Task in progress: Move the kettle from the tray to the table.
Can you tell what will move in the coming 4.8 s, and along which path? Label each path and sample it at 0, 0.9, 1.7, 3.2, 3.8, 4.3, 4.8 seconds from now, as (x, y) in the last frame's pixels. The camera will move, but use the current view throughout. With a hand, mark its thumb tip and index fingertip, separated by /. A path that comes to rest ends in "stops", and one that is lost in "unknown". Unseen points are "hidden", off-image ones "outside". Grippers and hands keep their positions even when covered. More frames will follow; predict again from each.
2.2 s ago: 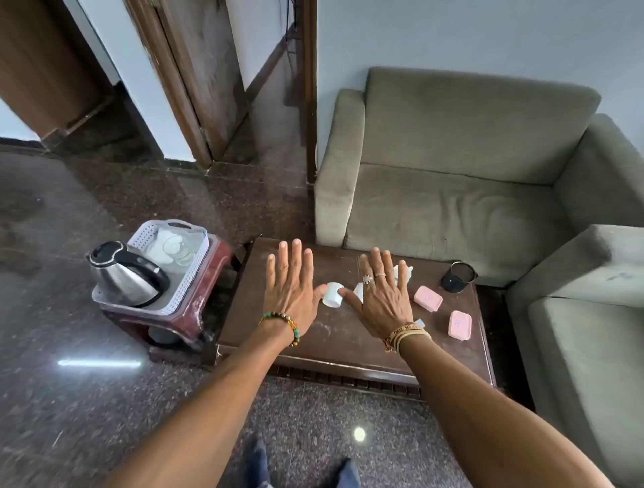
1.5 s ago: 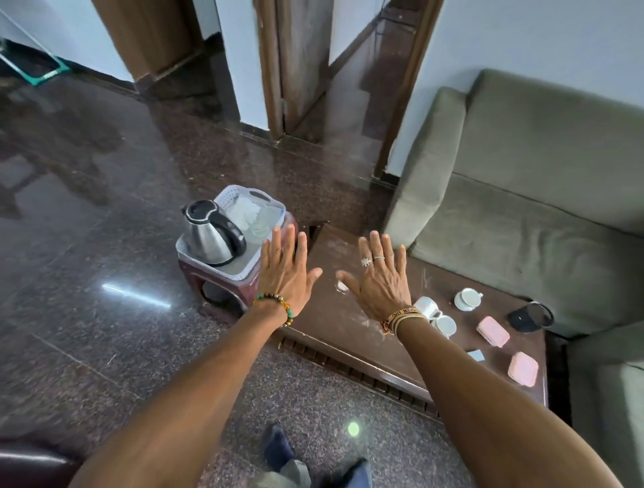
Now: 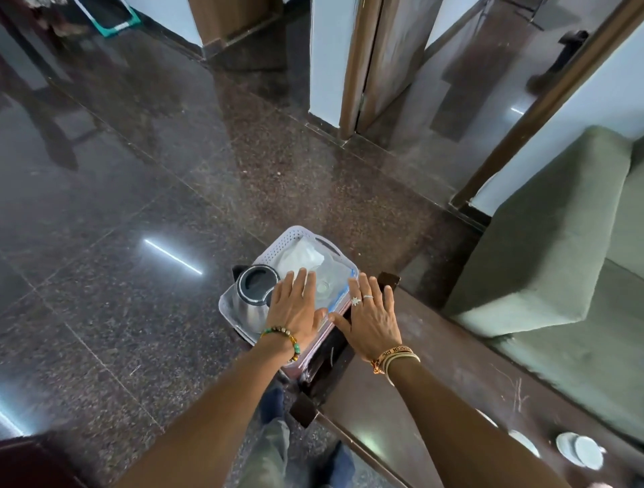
clear drinking glass: (324, 286) (322, 280) (341, 274) outside outside (536, 447) (508, 391)
left hand: (323, 306)/(309, 269) (310, 290)/(313, 263) (333, 290)/(337, 259) outside outside (539, 460)/(545, 432) (513, 395)/(513, 378)
right hand: (329, 308)/(355, 275) (314, 293)/(327, 259) (333, 295)/(355, 254) outside outside (539, 473)/(558, 430) (506, 400)/(523, 377)

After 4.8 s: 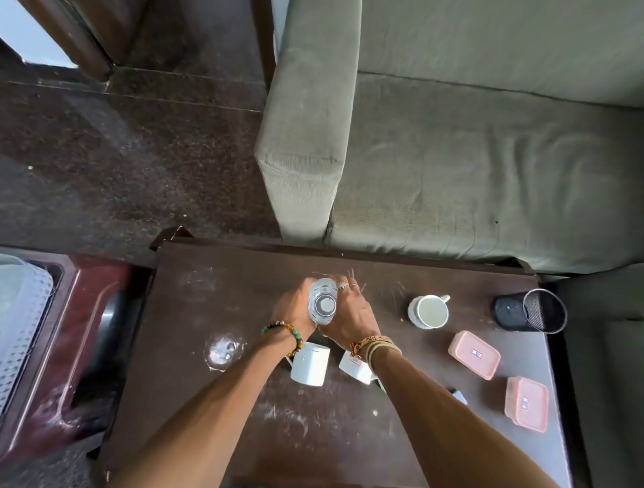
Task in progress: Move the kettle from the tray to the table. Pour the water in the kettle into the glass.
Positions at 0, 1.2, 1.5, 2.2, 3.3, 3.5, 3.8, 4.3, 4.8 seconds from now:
left hand: (323, 305)/(318, 284) (169, 377)/(142, 307) outside unknown
right hand: (311, 319)/(330, 275) (213, 433)/(243, 255) outside unknown

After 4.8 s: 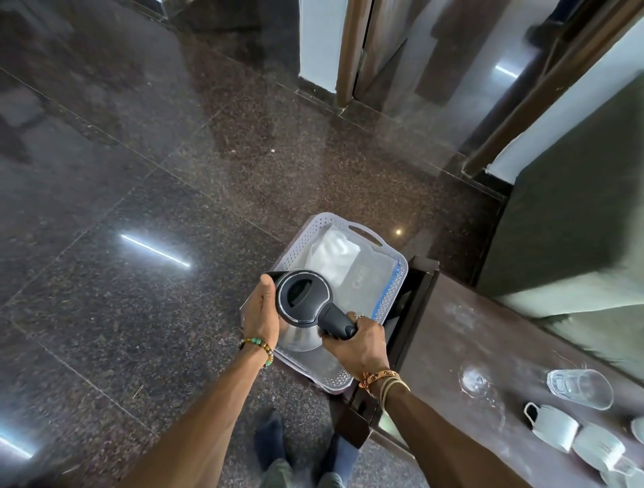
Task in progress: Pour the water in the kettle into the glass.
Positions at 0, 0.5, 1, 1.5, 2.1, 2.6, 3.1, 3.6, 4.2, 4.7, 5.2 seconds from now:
steel electric kettle with black handle: (303, 310) (328, 286) (486, 280) outside outside outside outside outside outside outside outside
left hand: (264, 274)/(288, 279) (287, 226)/(327, 245) outside/(527, 191) unknown
right hand: (321, 333)/(336, 335) (360, 323)/(385, 334) (623, 415)/(631, 425) outside outside outside outside outside outside outside outside

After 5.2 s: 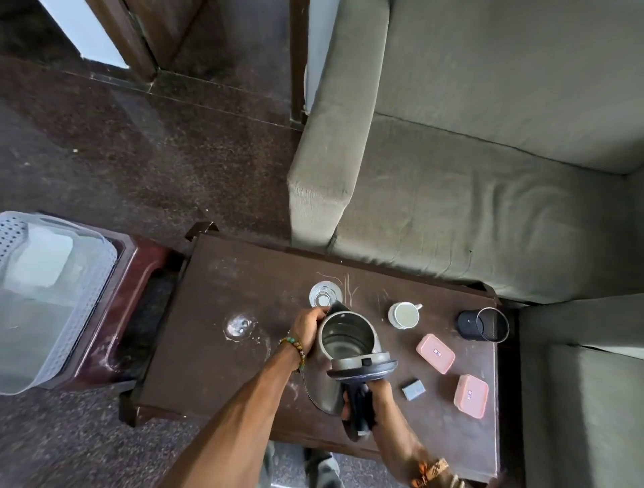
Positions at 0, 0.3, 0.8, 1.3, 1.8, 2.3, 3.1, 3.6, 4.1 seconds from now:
steel electric kettle with black handle: (343, 362) (342, 357) (334, 360) (328, 364) (324, 365) stops
left hand: (326, 315)/(339, 316) (329, 309)/(332, 316) (323, 307)/(325, 315) (320, 310)/(322, 315) (319, 310)/(321, 315) (316, 316)/(319, 326) (316, 317)/(312, 321) stops
right hand: (354, 374)/(344, 388) (350, 349)/(338, 366) (351, 337)/(327, 365) (348, 322)/(320, 352) (348, 311)/(319, 346) (348, 312)/(319, 345) (345, 312)/(325, 355) stops

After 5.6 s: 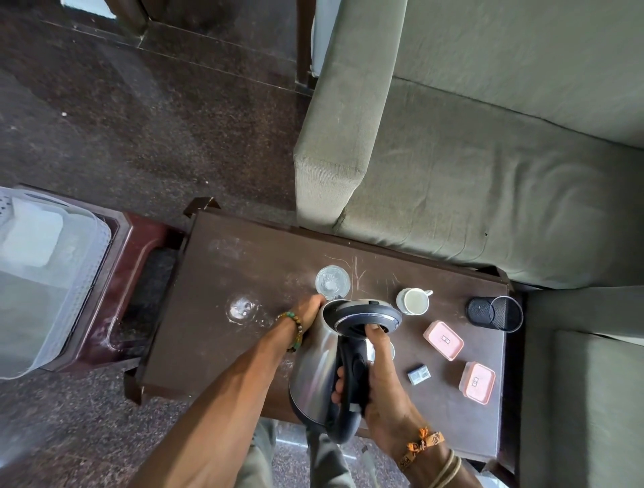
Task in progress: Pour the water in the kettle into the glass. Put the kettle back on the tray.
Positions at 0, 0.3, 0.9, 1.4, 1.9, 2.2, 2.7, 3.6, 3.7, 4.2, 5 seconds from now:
steel electric kettle with black handle: (333, 364) (337, 365) (345, 360) (354, 378) (246, 406) (19, 464) outside outside outside outside outside
left hand: (325, 300)/(325, 307) (331, 299)/(330, 307) (338, 296)/(336, 304) (333, 312)/(337, 311) (188, 351)/(212, 347) outside outside outside outside outside outside
right hand: (368, 327)/(330, 358) (377, 328)/(335, 366) (376, 336)/(341, 366) (354, 425)/(370, 461) outside outside outside outside outside outside outside

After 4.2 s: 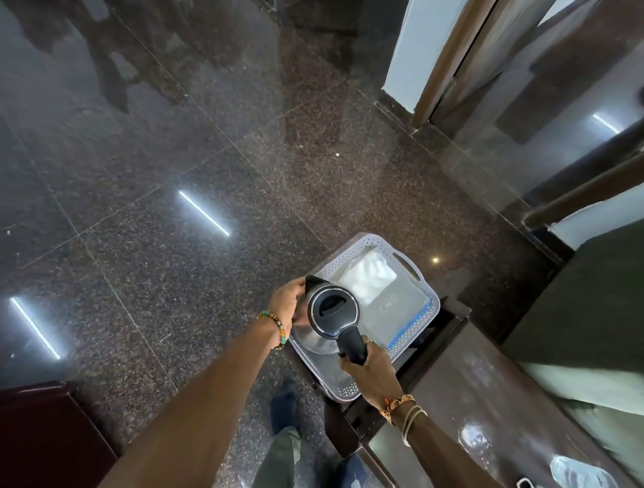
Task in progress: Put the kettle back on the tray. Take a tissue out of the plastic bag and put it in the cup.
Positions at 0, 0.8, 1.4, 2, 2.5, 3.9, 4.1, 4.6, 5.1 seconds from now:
left hand: (305, 291)/(320, 284) (329, 263)/(324, 260) outside unknown
right hand: (340, 362)/(347, 354) (369, 344)/(400, 323) outside unknown

